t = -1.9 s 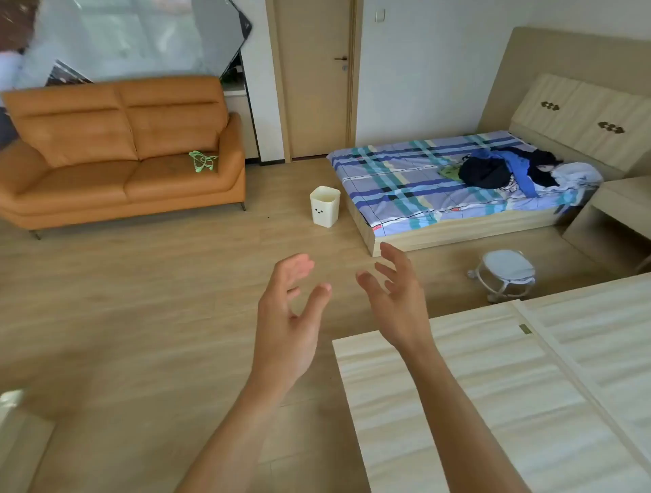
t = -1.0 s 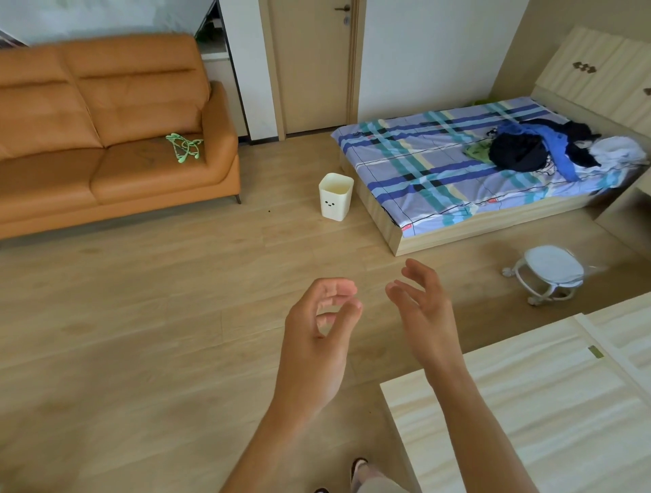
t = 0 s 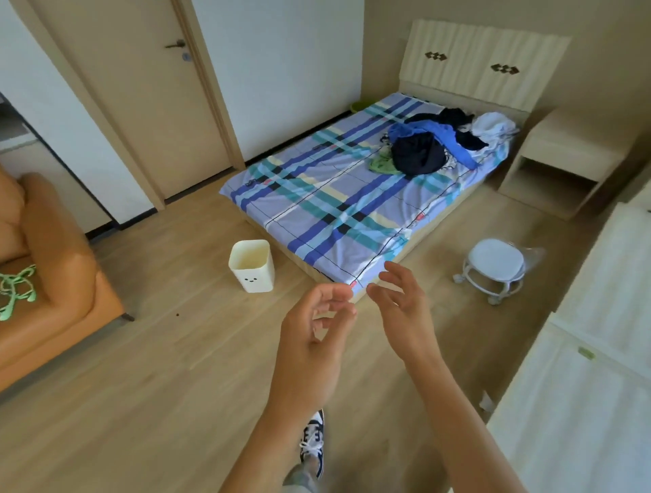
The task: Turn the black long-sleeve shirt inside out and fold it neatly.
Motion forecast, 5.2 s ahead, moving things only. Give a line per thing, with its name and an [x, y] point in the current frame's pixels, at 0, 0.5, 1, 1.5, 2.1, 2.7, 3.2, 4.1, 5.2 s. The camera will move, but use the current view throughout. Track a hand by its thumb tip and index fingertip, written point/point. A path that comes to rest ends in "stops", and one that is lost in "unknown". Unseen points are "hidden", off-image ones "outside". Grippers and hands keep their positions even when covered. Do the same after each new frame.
left hand: [355, 304]/[360, 295] [424, 152]/[428, 153] [496, 119]/[499, 123] [524, 75]/[523, 83] [499, 38]/[500, 44] [438, 47]/[439, 47] [424, 98]/[423, 102] [411, 163]/[410, 163] [428, 162]/[427, 163]
right hand: [373, 283]/[384, 260] [433, 194]/[447, 182] [494, 148]/[506, 142] [520, 106]/[528, 102] [495, 72]/[500, 70] [441, 67]/[439, 69] [426, 107]/[422, 112] [408, 164]/[405, 157] [421, 153]/[420, 145]

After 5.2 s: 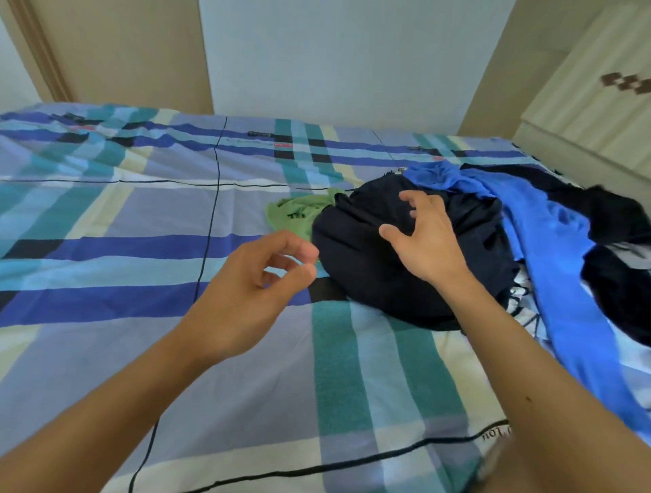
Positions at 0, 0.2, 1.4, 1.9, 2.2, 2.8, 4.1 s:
black shirt with red lettering and yellow-green trim: [392, 259] [396, 253] [318, 256] [266, 282] [278, 276] [267, 273] [261, 317]
left hand: [318, 263]/[322, 263] [310, 265]/[318, 265] [265, 252]/[265, 225] [147, 208]/[109, 173] [295, 278]/[275, 243] [295, 296]/[287, 279] [281, 293]/[243, 200]
right hand: [383, 223]/[401, 193] [401, 236]/[422, 205] [292, 266]/[295, 199] [315, 287]/[322, 261] [297, 238]/[310, 246] [321, 283]/[334, 258] [286, 258]/[296, 277]

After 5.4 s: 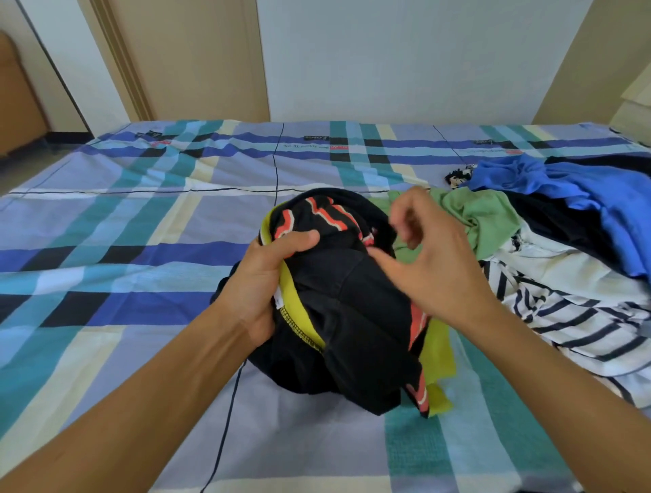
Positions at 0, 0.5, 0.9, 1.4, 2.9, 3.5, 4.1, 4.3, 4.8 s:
black shirt with red lettering and yellow-green trim: [341, 300] [315, 298] [312, 283] [375, 269] [339, 329] [342, 304] [361, 300] [354, 315] [337, 321]
left hand: [324, 242]/[331, 226] [296, 241]/[322, 228] [239, 209]/[258, 210] [253, 239]/[256, 235] [343, 264]/[346, 267] [292, 200]/[335, 205] [257, 216]/[268, 225] [276, 207]/[296, 211] [277, 294]/[237, 262]
right hand: [366, 251]/[393, 227] [347, 333]/[339, 253] [395, 287]/[399, 264] [558, 183]/[575, 192] [355, 334]/[344, 249] [387, 271]/[373, 239] [531, 202]/[548, 212] [386, 288]/[393, 236] [370, 350]/[370, 297]

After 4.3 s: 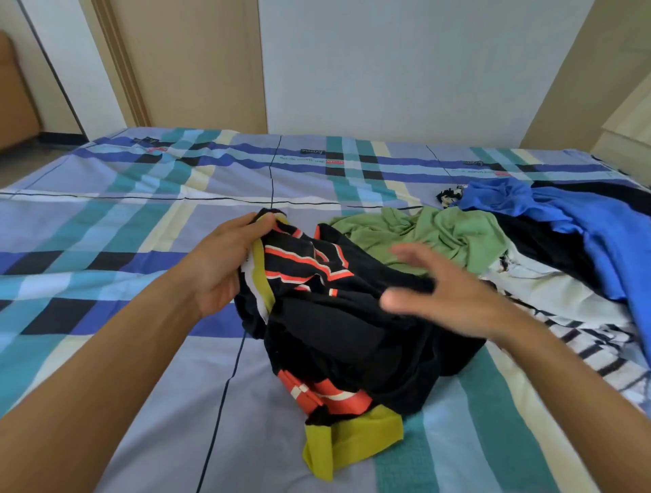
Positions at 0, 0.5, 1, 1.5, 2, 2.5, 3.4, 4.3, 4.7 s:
black shirt with red lettering and yellow-green trim: [346, 330] [328, 335] [354, 288] [363, 307] [364, 309] [372, 329] [366, 323] [293, 136] [289, 188]
left hand: [273, 221]/[292, 225] [269, 307]/[230, 273] [244, 224]/[251, 211] [233, 258]/[222, 238] [200, 251]/[198, 251] [297, 262]/[317, 263] [274, 272]/[261, 290] outside outside
right hand: [379, 305]/[386, 253] [361, 367]/[362, 313] [469, 254]/[445, 238] [504, 302]/[505, 250] [309, 374]/[289, 337] [395, 293]/[376, 299] [425, 298]/[406, 268] outside outside

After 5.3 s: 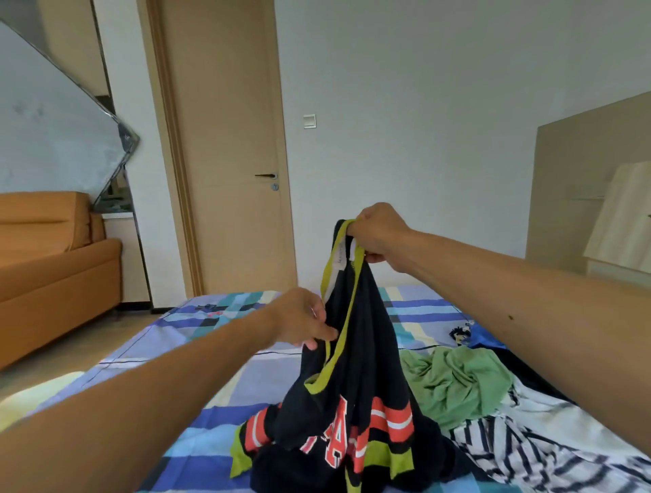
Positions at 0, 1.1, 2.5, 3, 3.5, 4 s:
black shirt with red lettering and yellow-green trim: [351, 396] [331, 366] [326, 321] [338, 89] [323, 370] [314, 426]
left hand: [333, 336]/[319, 326] [224, 248]/[239, 255] [190, 199]/[191, 201] outside [210, 223]/[195, 245] [239, 306]/[227, 301]
right hand: [353, 234]/[359, 232] [416, 245]/[418, 244] [441, 183]/[422, 182] outside [412, 226]/[417, 248] [386, 297]/[393, 302]

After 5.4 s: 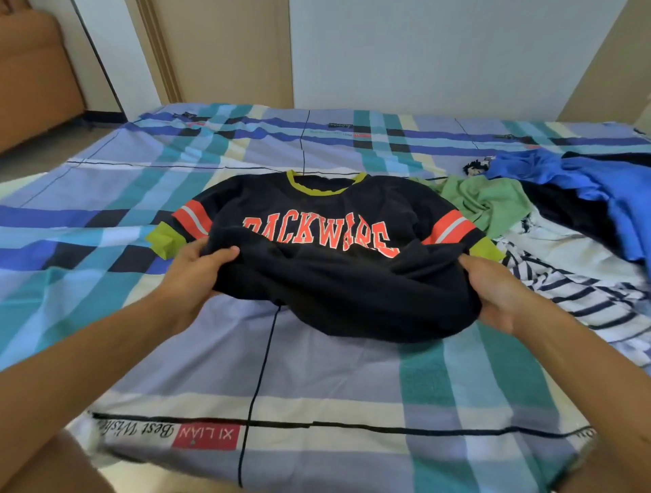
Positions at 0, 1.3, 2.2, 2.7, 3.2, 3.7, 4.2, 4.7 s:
black shirt with red lettering and yellow-green trim: [331, 254] [310, 270] [317, 249] [382, 255] [349, 232] [354, 257] [310, 270] [334, 266]
left hand: [237, 247]/[239, 238] [340, 316]/[338, 273] [396, 232]/[391, 252] [486, 144]/[476, 166] [470, 229]/[452, 199] [433, 162]/[437, 167] [315, 210]/[297, 214] [404, 196]/[402, 192]
right hand: [442, 253]/[425, 257] [468, 233]/[469, 234] [503, 215]/[526, 156] [504, 211]/[532, 150] [513, 209]/[560, 189] [523, 152]/[508, 151] [407, 234]/[417, 220] [431, 243]/[441, 246]

